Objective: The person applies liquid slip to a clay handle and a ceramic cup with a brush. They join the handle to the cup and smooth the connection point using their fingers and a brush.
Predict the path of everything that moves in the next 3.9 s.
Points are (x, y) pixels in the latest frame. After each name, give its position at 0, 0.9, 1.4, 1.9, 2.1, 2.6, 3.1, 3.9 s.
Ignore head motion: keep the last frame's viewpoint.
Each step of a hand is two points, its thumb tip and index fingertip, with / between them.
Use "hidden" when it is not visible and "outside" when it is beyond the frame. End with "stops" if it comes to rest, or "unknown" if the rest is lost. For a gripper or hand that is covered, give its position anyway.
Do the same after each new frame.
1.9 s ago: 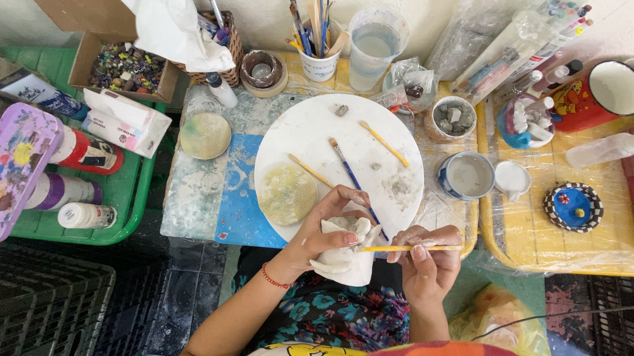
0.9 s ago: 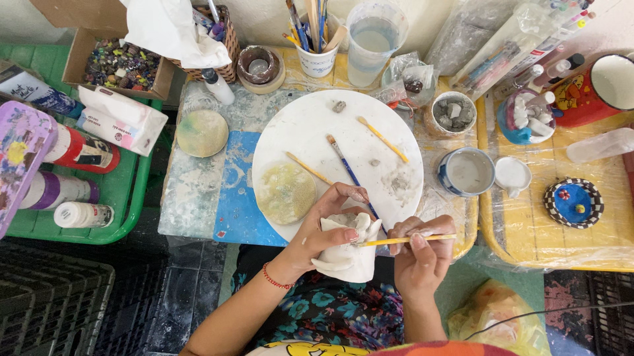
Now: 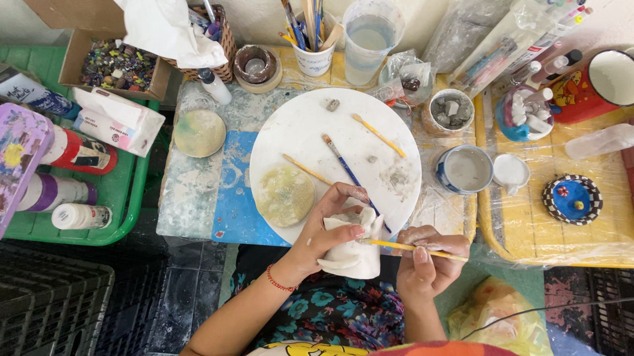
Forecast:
yellow paintbrush: (412, 248) (421, 256) (410, 259) (399, 246) (399, 248) (402, 244) (412, 248) (416, 257)
left hand: (358, 234)/(363, 201) (348, 217)/(349, 193) (354, 224)/(335, 192) (347, 226)/(333, 193) (348, 227)/(335, 192) (345, 225)/(340, 192) (335, 221)/(353, 198) (338, 222)/(360, 200)
right hand: (421, 249)/(432, 242) (433, 259)/(443, 253) (420, 263)/(432, 257) (413, 245)/(416, 247) (413, 245)/(416, 248) (415, 241)/(421, 243) (428, 244)/(431, 243) (427, 252)/(433, 251)

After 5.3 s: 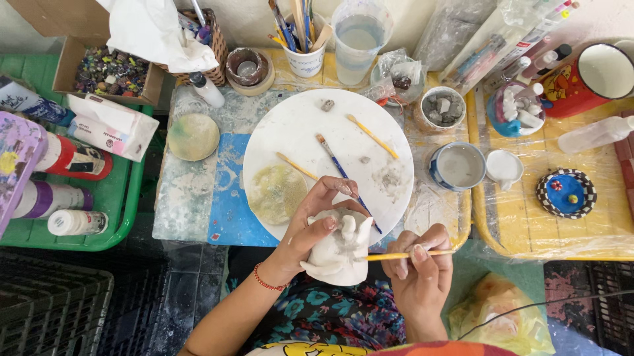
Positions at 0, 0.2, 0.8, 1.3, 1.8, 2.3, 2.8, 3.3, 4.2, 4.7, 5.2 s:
white clay cup with handle: (339, 248) (338, 245) (341, 239) (344, 237) (341, 236) (338, 232) stops
yellow paintbrush: (404, 255) (401, 256) (406, 263) (410, 263) (416, 270) (413, 267) (419, 264) (410, 284) stops
left hand: (335, 221)/(349, 193) (336, 223)/(348, 191) (362, 252)/(349, 194) stops
right hand: (418, 249)/(423, 251) (410, 250)/(414, 251) (413, 261)/(420, 255) (411, 261)/(425, 257) (422, 265)/(433, 260) (407, 266)/(419, 263) (422, 257)/(435, 256) (402, 277)/(419, 275) stops

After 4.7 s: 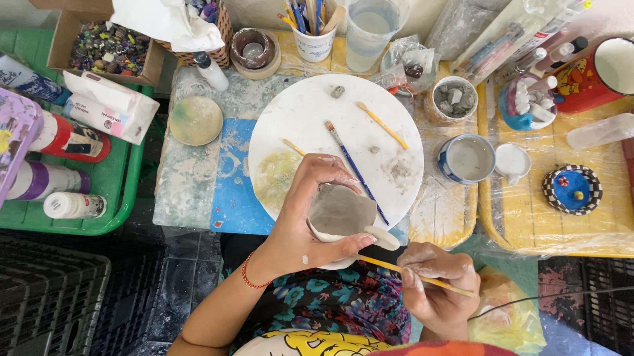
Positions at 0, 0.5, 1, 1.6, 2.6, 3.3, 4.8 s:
white clay cup with handle: (343, 222) (343, 221) (343, 221) (342, 222) (374, 217) (410, 197) (407, 240)
yellow paintbrush: (414, 275) (412, 274) (423, 275) (430, 277) (498, 206) (499, 197) (474, 273)
left hand: (370, 243)/(352, 183) (370, 242)/(352, 182) (369, 244)/(351, 183) (365, 241)/(347, 186) (373, 181)/(385, 168) (408, 166)/(409, 157) (418, 199)/(432, 192)
right hand: (408, 270)/(426, 267) (406, 269)/(424, 268) (418, 270)/(439, 267) (424, 269)/(446, 268) (498, 206)/(509, 214) (505, 198)/(511, 202) (487, 275)/(502, 272)

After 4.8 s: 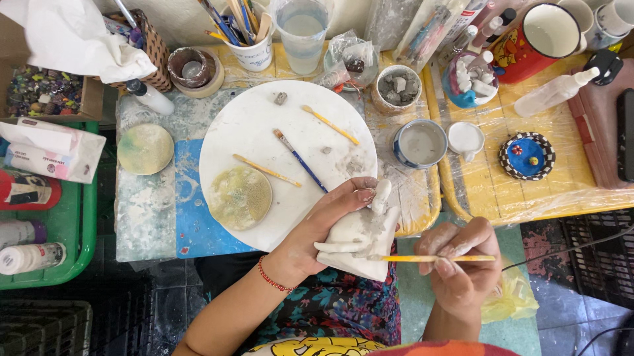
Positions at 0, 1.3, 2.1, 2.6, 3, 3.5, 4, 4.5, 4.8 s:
white clay cup with handle: (361, 237) (356, 238) (353, 237) (350, 240) (346, 246) (340, 256) (328, 238) (322, 267) (319, 266)
yellow paintbrush: (430, 258) (426, 272) (417, 282) (421, 287) (431, 283) (425, 277) (435, 264) (423, 277) (394, 293)
left hand: (364, 195)/(380, 186) (361, 202)/(370, 187) (356, 203)/(365, 179) (352, 210)/(358, 178) (338, 216)/(358, 178) (322, 221)/(362, 186) (340, 280)/(299, 182) (363, 326)/(280, 273) (345, 342)/(253, 253)
right hand: (441, 258)/(455, 252) (434, 270)/(451, 265) (425, 282)/(443, 274) (433, 285)/(449, 279) (452, 279)/(453, 275) (438, 283)/(448, 269) (452, 271)/(457, 266) (439, 286)/(445, 274) (410, 299)/(423, 291)

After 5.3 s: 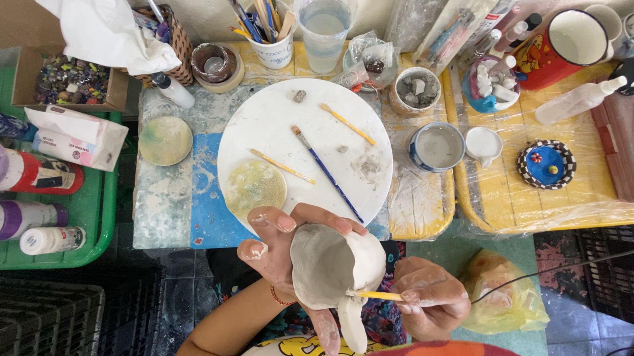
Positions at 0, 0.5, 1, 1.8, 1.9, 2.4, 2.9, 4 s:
white clay cup with handle: (337, 267) (335, 266) (332, 264) (325, 235) (325, 234) (320, 211) (320, 207) (325, 249)
yellow paintbrush: (394, 297) (390, 294) (393, 292) (350, 176) stops
left hand: (345, 350)/(260, 253) (341, 344)/(255, 250) (348, 340)/(254, 258) (334, 299)/(321, 227) (339, 299)/(326, 229) (351, 247)/(344, 244) (340, 212)/(350, 294) (338, 314)/(260, 185)
right hand: (405, 304)/(418, 294) (394, 296)/(408, 293) (401, 296)/(414, 292) (374, 221)/(374, 211) (366, 232)/(367, 215) (359, 224)/(367, 214) (353, 214)/(370, 198) (374, 319)/(355, 268)

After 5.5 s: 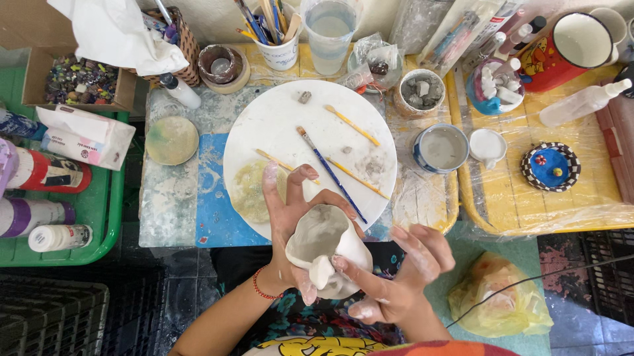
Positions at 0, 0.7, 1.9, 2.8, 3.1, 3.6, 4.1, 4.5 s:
white clay cup with handle: (327, 251) (328, 260) (313, 260) (325, 229) (328, 228) (327, 229) (322, 226) (324, 235)
yellow paintbrush: (357, 178) (357, 178) (357, 178) (357, 178) (357, 178) (346, 169) (408, 170) (454, 170)
left hand: (315, 303)/(270, 161) (298, 283)/(320, 159) (290, 337)/(273, 315) (354, 252)/(315, 202) (346, 258)/(328, 189) (344, 248)/(320, 197) (342, 249)/(307, 244) (337, 259)/(307, 273)
right hand: (353, 318)/(342, 260) (369, 297)/(364, 234) (419, 338)/(361, 300) (374, 179)/(388, 164) (368, 145)/(377, 126) (364, 174)/(374, 155) (400, 183)/(406, 169) (452, 170)/(459, 171)

